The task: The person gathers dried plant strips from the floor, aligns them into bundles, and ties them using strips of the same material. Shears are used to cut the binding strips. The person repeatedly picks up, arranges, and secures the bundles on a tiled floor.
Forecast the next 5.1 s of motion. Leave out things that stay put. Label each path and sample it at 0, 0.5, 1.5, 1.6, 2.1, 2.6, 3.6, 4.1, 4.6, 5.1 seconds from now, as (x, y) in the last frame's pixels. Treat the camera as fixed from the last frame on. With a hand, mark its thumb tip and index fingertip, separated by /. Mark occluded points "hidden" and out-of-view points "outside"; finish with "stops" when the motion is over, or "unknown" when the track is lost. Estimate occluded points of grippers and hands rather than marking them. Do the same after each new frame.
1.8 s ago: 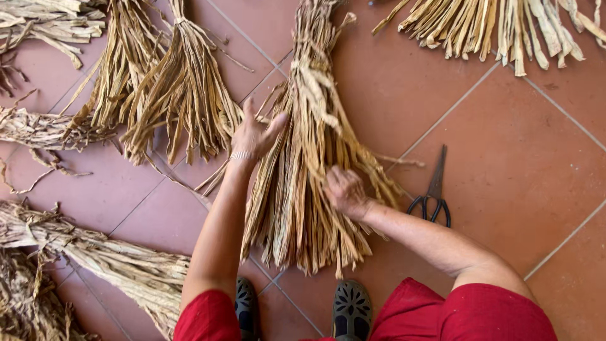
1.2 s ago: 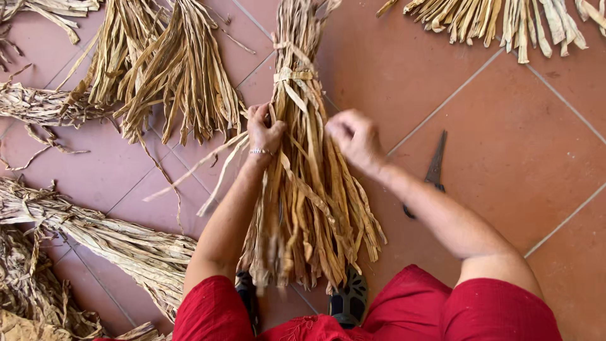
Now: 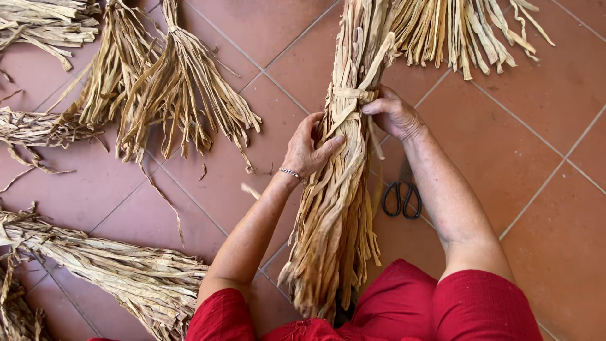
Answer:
large bundle of straw-colored dried strips: (341, 156) (345, 159) (332, 161) (329, 162) (328, 160) (332, 164) (306, 169) (302, 179) (306, 177) (308, 174)
left hand: (340, 141)/(322, 117) (337, 119)/(315, 100) (294, 87)/(297, 98) (287, 68)/(283, 76) (290, 88)/(294, 96) (297, 119)/(299, 139) (265, 133)/(260, 121) (247, 172)/(203, 156) (252, 192)/(225, 168) (258, 215)/(248, 206)
right hand: (370, 109)/(362, 85) (356, 105)/(362, 85) (340, 114)/(342, 83) (336, 114)/(339, 83) (336, 112)/(341, 85) (344, 100)/(350, 96) (373, 100)/(379, 93) (321, 177)/(350, 151) (354, 158)/(358, 136) (351, 175)/(379, 165)

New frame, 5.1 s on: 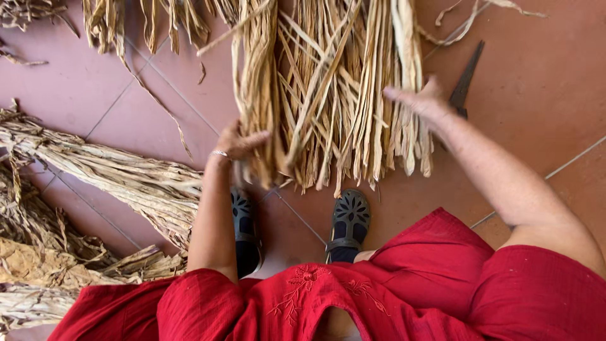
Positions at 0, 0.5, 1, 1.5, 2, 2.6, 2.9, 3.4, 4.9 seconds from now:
large bundle of straw-colored dried strips: (331, 85) (336, 48) outside outside (72, 150) stops
tied bundle of thin brown strips: (104, 169) (104, 169) (104, 169) (104, 169) (104, 169) (104, 169) (104, 169) (129, 173) (189, 123)
left hand: (269, 134)/(257, 120) (322, 120)/(295, 93) (237, 8)/outside (274, 25)/(247, 4) (196, 135)/(188, 117) (107, 196)/(101, 204) (109, 157)/(101, 174) (134, 161)/(114, 158) (165, 146)/(175, 142)
right hand: (387, 92)/(424, 78) (360, 106)/(375, 85) outside (322, 77)/(305, 26) (343, 31)/outside outside (279, 112)/(267, 101) (144, 163)/(138, 142) (253, 116)/(253, 107)

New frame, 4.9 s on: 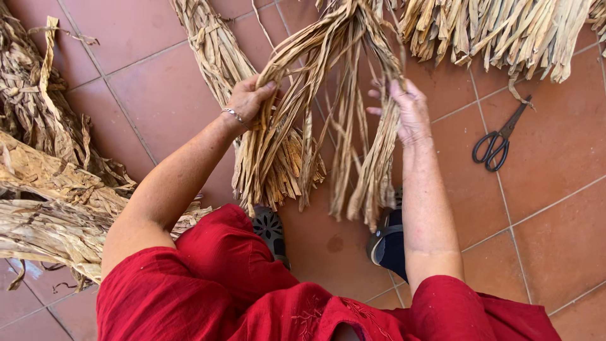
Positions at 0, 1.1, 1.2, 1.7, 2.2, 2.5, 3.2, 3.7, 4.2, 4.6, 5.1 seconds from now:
tied bundle of thin brown strips: (331, 66) (357, 96) (348, 88) (338, 87) (321, 79) (314, 83) (302, 83) (271, 36) (144, 51) outside hidden
left hand: (273, 83)/(279, 84) (321, 106)/(313, 52) (342, 97)/(327, 47) (326, 61)/(333, 66) (348, 21)/(333, 3) outside/(302, 8) outside (286, 176)/(286, 146) (238, 171)/(231, 155) outside (204, 112)/(208, 110)
right hand: (393, 82)/(386, 76) (360, 64)/(373, 30) (352, 70)/(364, 35) (381, 25)/(380, 24) (354, 40)/(364, 16) (360, 31)/(368, 15) (309, 128)/(312, 113) (294, 67)/(296, 60) (245, 105)/(235, 66) (298, 92)/(292, 84) (273, 118)/(288, 88)

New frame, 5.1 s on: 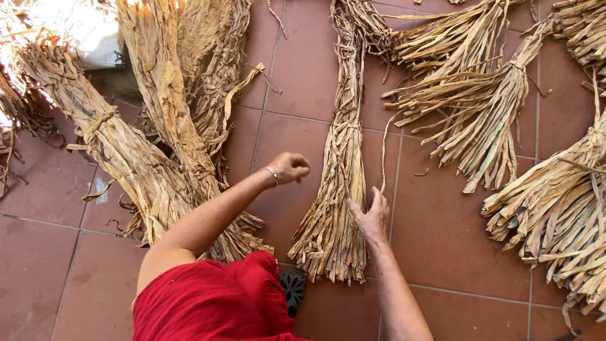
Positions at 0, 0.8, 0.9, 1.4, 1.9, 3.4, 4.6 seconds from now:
slim tied bundle of pale strips: (343, 166) (354, 180) (348, 176) (348, 182) (354, 163) (364, 172) (355, 158)
left hand: (308, 170)/(309, 169) (344, 160)/(333, 149) (349, 162)/(339, 145) (349, 168)/(348, 159) (331, 152)/(334, 147) (338, 200)/(344, 160) (312, 254)/(307, 227)
right hand: (349, 204)/(372, 190) (356, 211)/(359, 202) (349, 216)/(356, 206) (344, 211)/(359, 195) (390, 201)/(396, 193) (383, 201)/(379, 184) (358, 191)/(353, 183)

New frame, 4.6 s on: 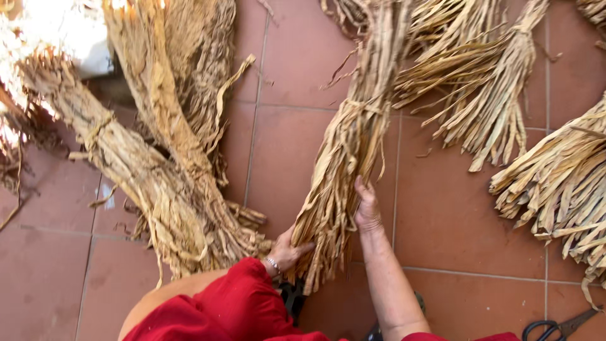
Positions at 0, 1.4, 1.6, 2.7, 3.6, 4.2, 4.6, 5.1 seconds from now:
tied bundle of broad golden strips: (161, 104) (161, 104) (161, 104) (204, 154) (479, 237) outside outside outside
left hand: (315, 241)/(308, 216) (131, 184)/(108, 186) (175, 154)/(153, 156) (258, 122)/(259, 120) (392, 185)/(398, 196) (477, 258)/(471, 231) (492, 230)/(476, 229) (484, 241)/(482, 197)
right hand: (356, 176)/(351, 168) (280, 198)/(280, 194) (266, 221)/(268, 209) (339, 218)/(333, 198) (484, 210)/(482, 199) (588, 291)/(595, 278) (499, 271)/(505, 254) (501, 281)/(524, 276)

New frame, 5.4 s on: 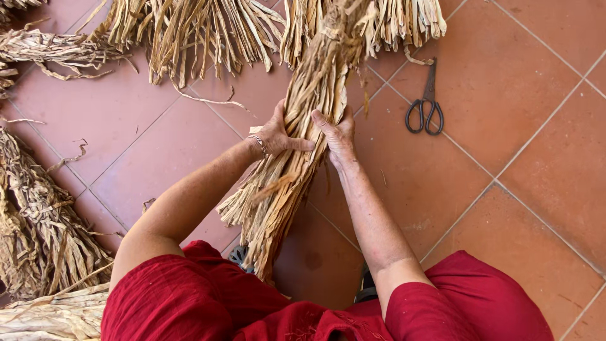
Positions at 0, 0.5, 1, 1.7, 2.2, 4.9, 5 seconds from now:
tied bundle of broad golden strips: (303, 123) (295, 121) (310, 120) (298, 126) (293, 87) (288, 127) (292, 114)
left hand: (310, 145)/(288, 99) (281, 125)/(284, 114) (313, 151)/(285, 100) (291, 124)/(291, 116) (236, 98)/(233, 91) (238, 67)/(235, 65) (239, 64)/(236, 60)
right hand: (315, 114)/(335, 93) (340, 108)/(340, 86) (327, 102)/(342, 84) (310, 127)/(319, 97) (342, 101)/(349, 95) (347, 118)/(353, 111) (349, 115)/(354, 113)

